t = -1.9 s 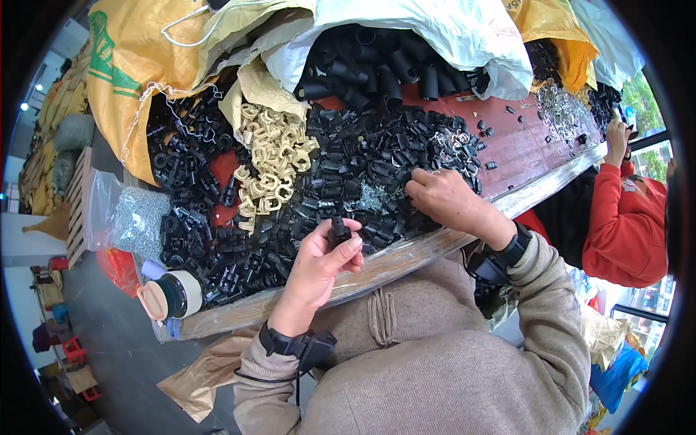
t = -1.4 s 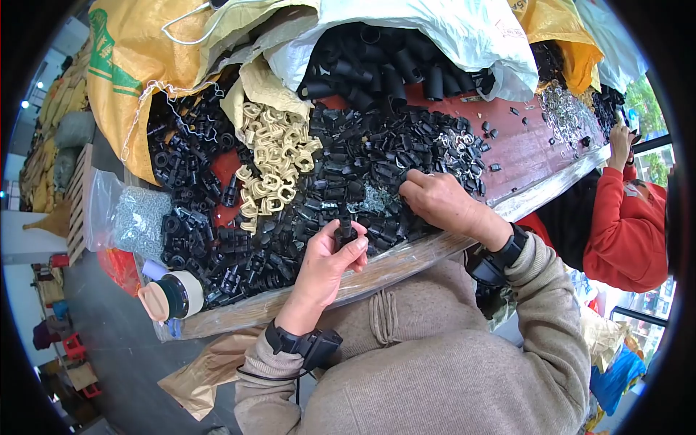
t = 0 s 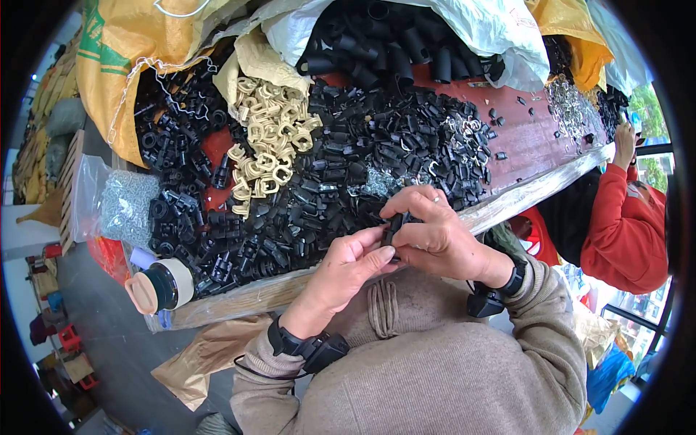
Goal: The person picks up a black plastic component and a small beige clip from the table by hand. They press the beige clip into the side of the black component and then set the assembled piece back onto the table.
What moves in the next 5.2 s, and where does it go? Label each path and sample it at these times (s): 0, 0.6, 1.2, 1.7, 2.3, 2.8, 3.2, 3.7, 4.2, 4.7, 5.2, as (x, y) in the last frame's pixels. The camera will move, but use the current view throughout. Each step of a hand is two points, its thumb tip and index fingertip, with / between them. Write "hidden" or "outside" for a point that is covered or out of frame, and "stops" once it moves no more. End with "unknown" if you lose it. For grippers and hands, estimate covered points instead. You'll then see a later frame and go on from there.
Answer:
black plastic component: (393, 229) (392, 241) (387, 244) (383, 230) (381, 220) (384, 217) (387, 215) (368, 198) (376, 206) (374, 209) (387, 220)
small metal spring clip: hidden hidden hidden hidden (422, 183) (397, 215) (397, 214) (387, 210) (389, 209) (397, 202) hidden
left hand: (392, 247)/(397, 229) (378, 247)/(391, 238) (376, 248)/(393, 238) (370, 239)/(386, 230) (366, 229)/(383, 219) unknown
right hand: (405, 255)/(402, 246) (410, 273)/(402, 258) (405, 278)/(388, 252) (440, 174)/(439, 163) (430, 177)/(419, 157) (405, 214)/(391, 205) (400, 220)/(392, 220) (402, 207)/(404, 200) (394, 204)/(397, 204) (407, 204)/(409, 205) (404, 236)/(405, 227)

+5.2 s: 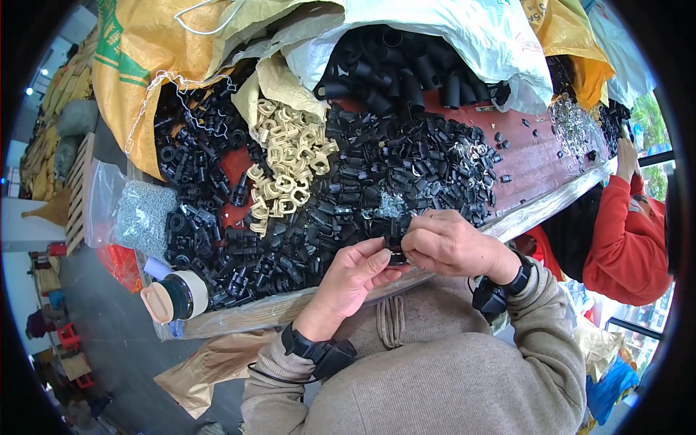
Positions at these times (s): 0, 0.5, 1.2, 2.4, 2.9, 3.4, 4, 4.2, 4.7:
black plastic component: (396, 241) (378, 246) (298, 253) (362, 242) (374, 245) (378, 249) (348, 243) (360, 243) (374, 235)
beige plastic clip: hidden hidden (303, 196) (391, 241) (385, 239) (380, 253) (347, 251) (357, 251) (374, 243)
left hand: (384, 252)/(399, 242) (370, 260)/(381, 249) (278, 252)/(300, 243) (346, 233)/(365, 236) (363, 247)/(377, 244) (367, 257)/(381, 250) (334, 248)/(356, 240) (347, 252)/(367, 241) (370, 247)/(379, 231)
right hand: (412, 257)/(413, 249) (398, 256)/(404, 240) (312, 198)/(313, 193) (389, 247)/(393, 237) (397, 228)/(394, 239) (387, 248)/(392, 245) (502, 166)/(503, 161) (503, 164)/(503, 159) (482, 177)/(478, 175)

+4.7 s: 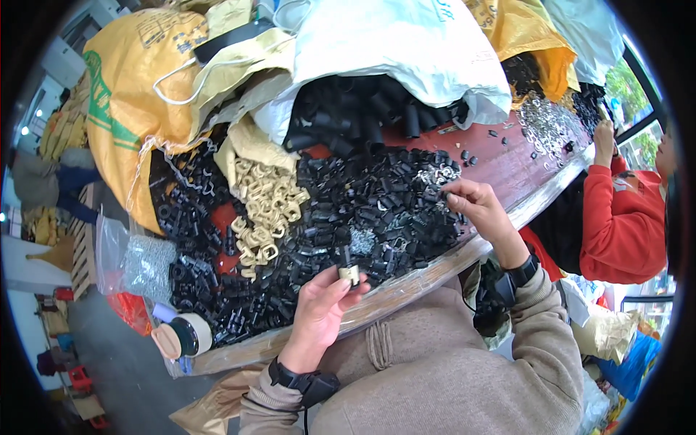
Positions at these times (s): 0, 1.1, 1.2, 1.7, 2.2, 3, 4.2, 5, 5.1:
black plastic component: (348, 269) (365, 279) (364, 271) (357, 271) (337, 273) (362, 282) (362, 293) (285, 264) (276, 260)
beige plastic clip: (348, 275) (362, 285) (355, 282) (348, 281) (329, 281) (344, 288) hidden hidden hidden
black plastic tube: hidden hidden hidden (425, 112) (440, 116) (398, 268) (386, 296) (406, 281) (434, 274)
left hand: (344, 280)/(353, 264) (355, 283)/(367, 273) (348, 284)/(362, 279) (346, 284)/(355, 273) (326, 283)/(330, 269) (341, 289)/(348, 277) (366, 293)/(360, 265) (380, 303)/(373, 265) (372, 299)/(366, 261)
right hand: (448, 198)/(445, 196) (370, 286)/(361, 266) (377, 276)/(368, 258) (411, 125)/(417, 98) (442, 123)/(444, 99) (395, 288)/(387, 257) (389, 322)/(356, 277) (414, 319)/(385, 274) (445, 303)/(419, 264)

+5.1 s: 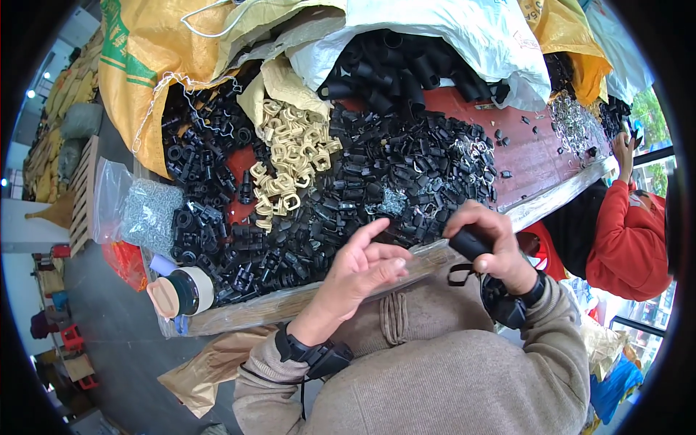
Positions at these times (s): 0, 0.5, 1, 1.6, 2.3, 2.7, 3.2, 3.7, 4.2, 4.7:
black plastic component: (295, 213) (247, 188) (252, 185) (251, 196) (251, 198) (329, 227) (358, 228) (362, 227) stops
black plastic tube: (470, 245) (501, 284) hidden hidden hidden hidden hidden hidden hidden hidden
left hand: (402, 264)/(394, 224) (255, 202)/(235, 178) (254, 201)/(245, 190) (259, 204)/(254, 202) (257, 214)/(250, 203) (347, 234)/(344, 222) (376, 233)/(376, 223) (380, 234)/(377, 226) (385, 235)/(383, 227) (386, 233)/(384, 225)
right hand: (481, 275)/(452, 233) (502, 296)/(499, 267) (436, 224)/(430, 211) (413, 237)/(413, 232) (405, 238)/(407, 233) (411, 235)/(411, 229) (422, 227)/(422, 220) (438, 215)/(436, 211) (442, 199)/(441, 194) (433, 241)/(429, 234)

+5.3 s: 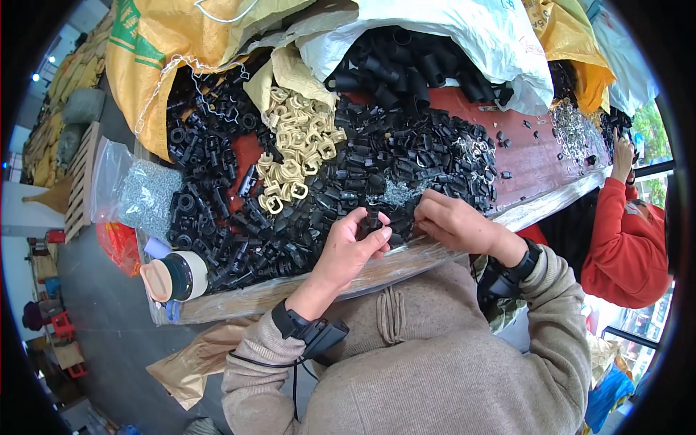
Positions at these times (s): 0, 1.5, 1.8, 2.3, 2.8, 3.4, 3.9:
black plastic component: (371, 225) (405, 230) (405, 230) (400, 229) (377, 216) (392, 208) (386, 193)
small metal spring clip: hidden hidden hidden hidden hidden (456, 148) (404, 199)
left hand: (389, 229)/(389, 224) (392, 234)/(403, 221) (397, 244)/(406, 228) (390, 235)/(401, 225) (365, 221)/(381, 214) (381, 215)/(394, 208) (379, 202)/(391, 190)
right hand: (424, 227)/(427, 222) (413, 249)/(413, 243) (413, 253)/(417, 249) (421, 235)/(425, 231) (470, 153)/(475, 151) (464, 151)/(461, 156) (411, 197)/(411, 203)

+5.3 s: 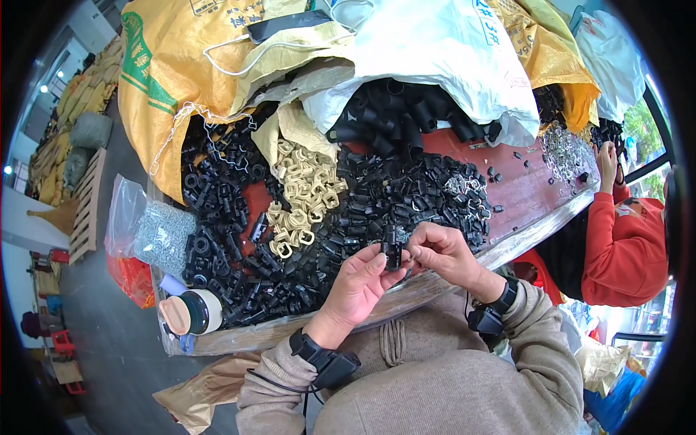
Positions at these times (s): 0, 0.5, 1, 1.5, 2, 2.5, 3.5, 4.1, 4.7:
black plastic component: (391, 249) (400, 253) (403, 257) (407, 252) (410, 246) (414, 240) (399, 257) (404, 253) (386, 250)
beige plastic clip: hidden hidden hidden hidden hidden hidden (406, 251) (405, 254) (387, 258)
left hand: (382, 257)/(394, 245) (389, 263)/(399, 253) (394, 268)/(401, 258) (328, 255)/(316, 236) (328, 217)/(319, 213) (406, 271)/(398, 256) (392, 259)/(394, 243) (399, 257)/(402, 247) (381, 259)/(388, 251)
right hand: (414, 248)/(413, 254) (410, 260)/(416, 260) (410, 275)/(419, 266) (410, 261)/(418, 257) (394, 231)/(395, 229) (392, 208)/(381, 210) (417, 240)/(413, 240) (412, 243)/(412, 240) (426, 184)/(425, 174)

